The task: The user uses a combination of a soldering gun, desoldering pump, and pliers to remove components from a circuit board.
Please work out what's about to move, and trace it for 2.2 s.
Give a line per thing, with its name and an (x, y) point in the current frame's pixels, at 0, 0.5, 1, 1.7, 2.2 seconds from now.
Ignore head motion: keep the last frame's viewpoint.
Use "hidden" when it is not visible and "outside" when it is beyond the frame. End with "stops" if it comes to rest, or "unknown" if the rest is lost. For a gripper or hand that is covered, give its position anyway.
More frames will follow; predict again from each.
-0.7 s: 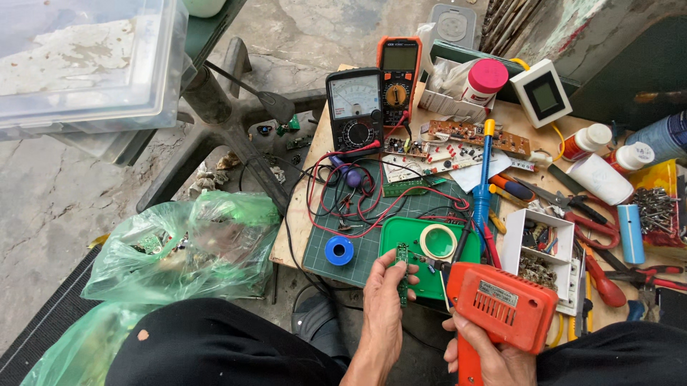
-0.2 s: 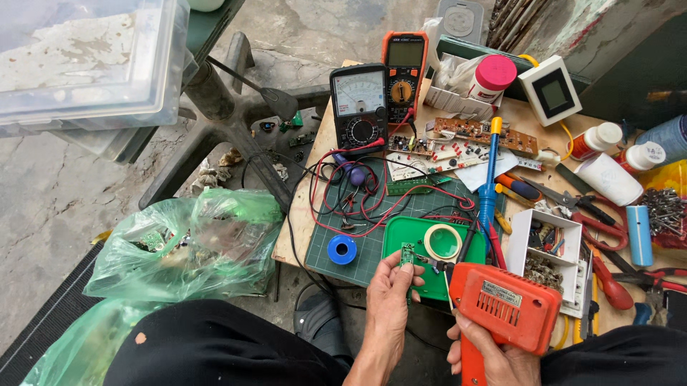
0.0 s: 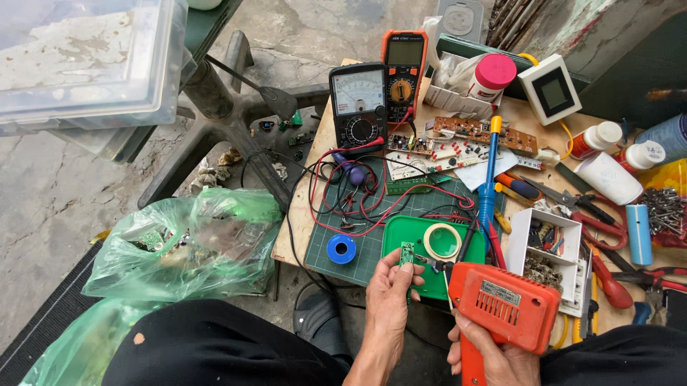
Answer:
small green circuit board: (407, 266) (407, 266) (408, 271) (418, 274) (422, 271)

